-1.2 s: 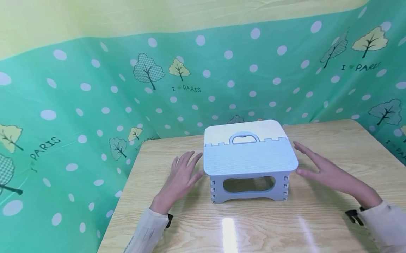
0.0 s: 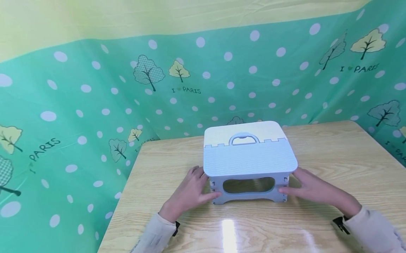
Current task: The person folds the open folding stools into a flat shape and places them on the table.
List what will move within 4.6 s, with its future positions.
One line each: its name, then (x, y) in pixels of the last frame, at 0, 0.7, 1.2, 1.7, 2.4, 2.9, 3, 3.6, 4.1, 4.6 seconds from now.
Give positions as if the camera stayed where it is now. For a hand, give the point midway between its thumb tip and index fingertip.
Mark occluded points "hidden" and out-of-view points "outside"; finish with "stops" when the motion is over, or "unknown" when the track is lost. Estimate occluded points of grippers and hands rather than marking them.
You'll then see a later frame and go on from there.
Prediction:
left hand: (217, 180) (220, 183) (220, 183) (221, 183) (222, 184) stops

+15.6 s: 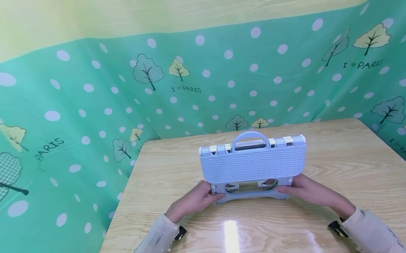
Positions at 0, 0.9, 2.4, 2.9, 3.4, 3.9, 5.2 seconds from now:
left hand: (226, 188) (226, 188) (219, 183) stops
right hand: (272, 179) (273, 181) (280, 175) stops

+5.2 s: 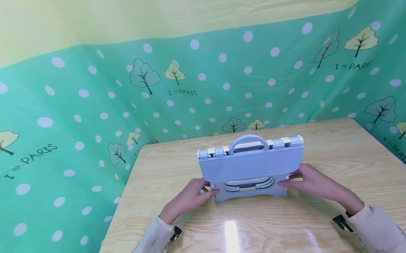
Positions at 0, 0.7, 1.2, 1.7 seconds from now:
right hand: (275, 175) (276, 174) (276, 173) (279, 187)

